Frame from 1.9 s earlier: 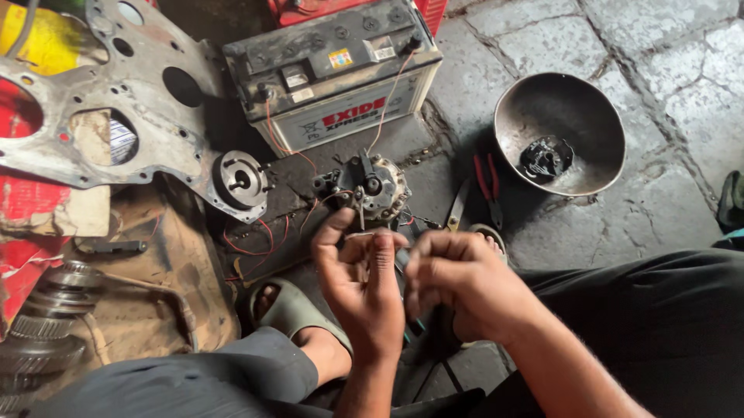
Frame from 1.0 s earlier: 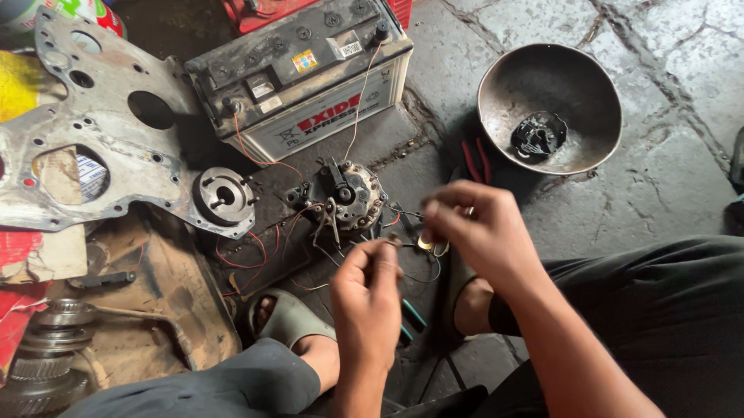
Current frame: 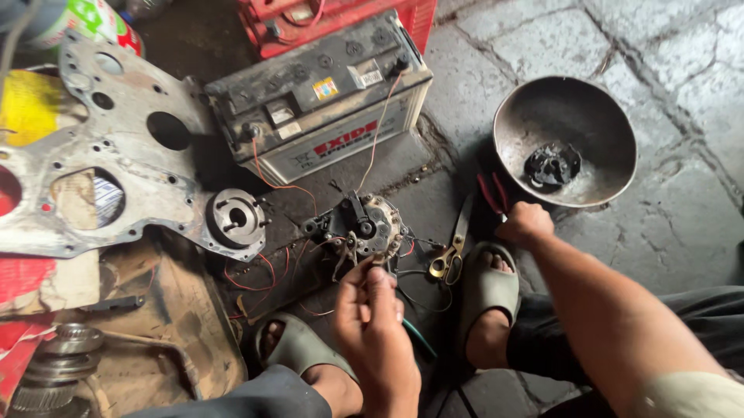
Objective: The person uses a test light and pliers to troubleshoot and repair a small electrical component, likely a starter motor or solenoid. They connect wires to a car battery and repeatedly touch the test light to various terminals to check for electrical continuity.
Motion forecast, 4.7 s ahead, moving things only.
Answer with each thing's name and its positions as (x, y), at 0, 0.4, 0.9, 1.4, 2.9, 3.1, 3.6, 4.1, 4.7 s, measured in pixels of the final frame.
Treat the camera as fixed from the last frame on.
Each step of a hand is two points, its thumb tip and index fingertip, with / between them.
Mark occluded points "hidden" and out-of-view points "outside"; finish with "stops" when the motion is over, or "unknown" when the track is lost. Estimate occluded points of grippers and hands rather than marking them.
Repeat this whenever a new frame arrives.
red-handled pliers: (498, 200) (571, 187) outside hidden (459, 69) (456, 65) (441, 58) (408, 75) (436, 96)
small black connector: (378, 262) (458, 237) hidden hidden (304, 79) (313, 94) (327, 112) (290, 87) (318, 103)
left hand: (377, 272)/(382, 261) (453, 249)/(462, 242) (543, 290)/(549, 290) (371, 136)/(369, 149) (286, 99)/(284, 66) (293, 111)/(316, 87) (303, 113)/(328, 95) (273, 100)/(288, 72) (304, 116)/(315, 95)
right hand: (494, 229)/(516, 217) (579, 157)/(587, 141) outside (503, 86)/(472, 70) (426, 154)/(410, 95) (458, 164)/(433, 128) (430, 200)/(401, 109) (442, 175)/(421, 153) (461, 138)/(449, 130)

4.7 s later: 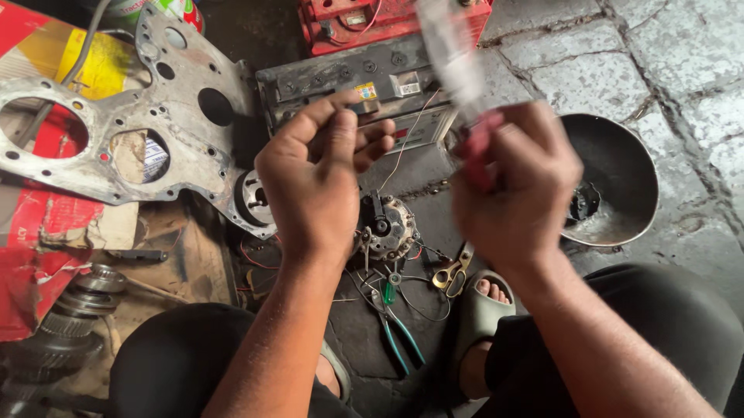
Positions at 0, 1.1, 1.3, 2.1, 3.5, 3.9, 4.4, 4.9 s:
red-handled pliers: (471, 122) (457, 218) stops
small black connector: (363, 107) (382, 118) (389, 126) (403, 131) (434, 141) (413, 139) (411, 129) (407, 130)
test light with amber bulb and wire leads: hidden hidden (476, 286) (620, 355) outside (720, 117) (667, 122) (662, 195)
left hand: (348, 116)/(361, 100) (372, 124)/(382, 117) (383, 134)/(390, 123) (405, 142)/(407, 117) (447, 160)/(435, 141) (424, 145)/(424, 121) (413, 141)/(411, 120) (410, 142)/(403, 120)
right hand: (483, 159)/(474, 151) (421, 251)/(416, 237) (454, 250)/(451, 212) (601, 334)/(580, 362) (491, 136)/(535, 108) (478, 138)/(506, 127) (471, 129)/(496, 129) (456, 145)/(489, 150)

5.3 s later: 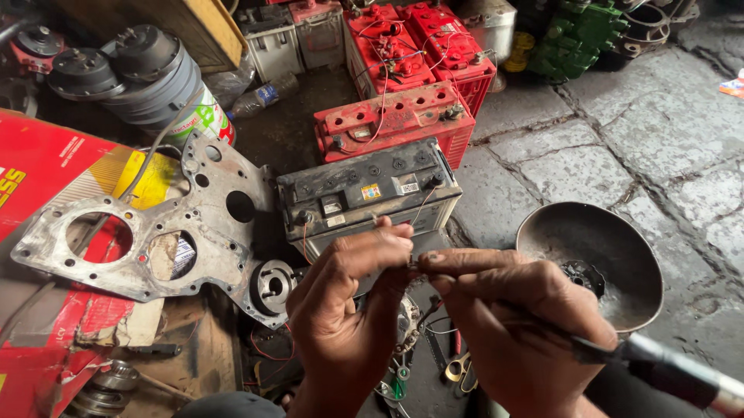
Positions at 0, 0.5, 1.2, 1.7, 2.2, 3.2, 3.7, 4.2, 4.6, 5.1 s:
test light with amber bulb and wire leads: (657, 366) (592, 389) (587, 352) (587, 327) (589, 308) (568, 274) (561, 276) (625, 334) (588, 333) (554, 340)
left hand: (413, 258)/(402, 251) (404, 255)/(402, 248) (401, 264)/(391, 253) (394, 264)/(396, 246) (378, 268)/(405, 236) (385, 266)/(404, 232) (384, 263)/(400, 237) (409, 260)/(395, 246) (407, 258)/(397, 244) (371, 266)/(395, 234)
right hand: (453, 279)/(475, 290) (426, 276)/(442, 281) (420, 273)/(433, 276) (423, 269)/(433, 274) (425, 265)/(439, 267) (420, 262)/(434, 260) (416, 261)/(431, 258) (435, 265)/(457, 273) (425, 268)/(442, 273) (418, 268)/(424, 262)

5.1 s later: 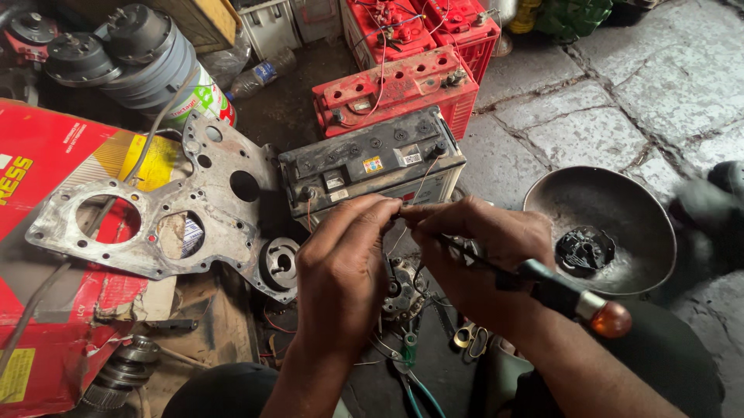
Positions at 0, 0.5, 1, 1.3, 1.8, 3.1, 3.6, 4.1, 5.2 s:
small black connector: (399, 222) (397, 224) (395, 227) hidden hidden (384, 216) (400, 226) (409, 237) (402, 235)
test light with amber bulb and wire leads: (552, 293) (577, 280) (564, 291) (555, 258) (539, 243) (610, 353) (565, 344) (584, 370) (601, 341)
left hand: (370, 230)/(391, 197) (385, 233)/(400, 202) (392, 228)/(391, 214) (384, 229)/(401, 200) (381, 244)/(401, 212) (383, 214)/(377, 201) (404, 227)/(393, 211) (406, 233)/(401, 228) (402, 236)/(391, 230)
right hand: (416, 230)/(421, 224) (424, 233)/(425, 224) (418, 239)/(422, 233) (420, 225)/(428, 224) (416, 230)/(425, 230) (440, 240)/(444, 243) (423, 243)/(428, 242) (433, 248)/(445, 254) (445, 247)/(447, 250)

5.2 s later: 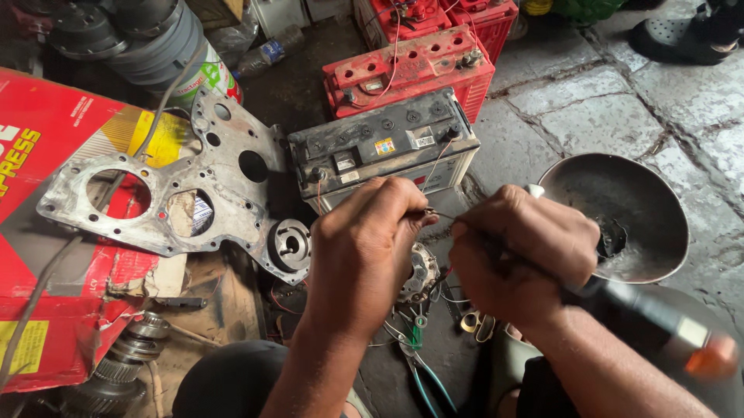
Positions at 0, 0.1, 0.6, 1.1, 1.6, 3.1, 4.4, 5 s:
small black connector: (423, 211) (413, 212) (421, 213) (426, 216) (431, 213) hidden (433, 259) (422, 248)
test light with amber bulb and wire leads: (634, 319) (656, 272) (621, 352) (606, 356) (601, 333) (598, 250) (672, 244) (647, 307)
left hand: (422, 212)/(413, 205) (421, 211)/(406, 205) (425, 214)/(411, 207) (424, 218)/(415, 210) (405, 219)/(429, 193) (492, 304)/(482, 278) (444, 272)/(431, 247) (424, 251)/(416, 232)
right hand: (468, 224)/(471, 226) (482, 217)/(485, 218) (461, 225)/(472, 231) (457, 228)/(468, 234) (452, 227)/(462, 226) (576, 252)/(575, 249) (483, 263)/(461, 245) (457, 261)/(444, 234)

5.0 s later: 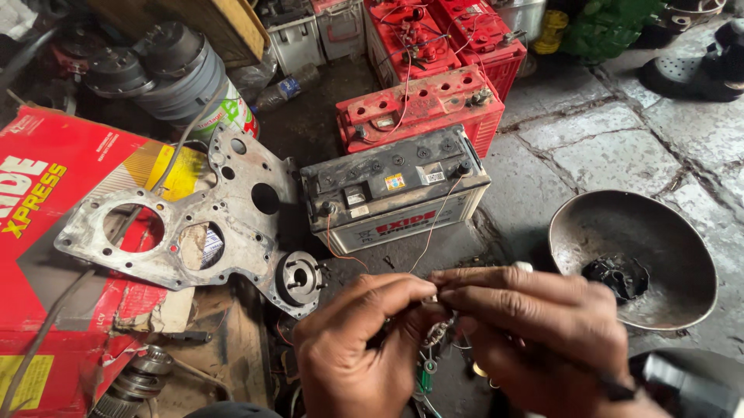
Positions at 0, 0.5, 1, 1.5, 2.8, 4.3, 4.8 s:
small black connector: (431, 298) (376, 298) (348, 298) (365, 316) (373, 317) (353, 321) (354, 318)
test light with amber bulb and wire leads: (674, 381) outside (529, 269) (613, 364) (584, 313) (574, 301) (573, 296)
left hand: (433, 301)/(425, 282) (403, 260)/(399, 259) (354, 301)/(349, 286) (369, 319)/(362, 308) (376, 318)/(374, 305) (351, 323)/(349, 315) (352, 319)/(355, 307)
right hand: (467, 315)/(453, 287) (512, 269)/(501, 249) (545, 252)/(520, 243) (600, 328)/(575, 321) (533, 309)/(517, 305) (506, 391)/(516, 302) (502, 317)/(505, 289)

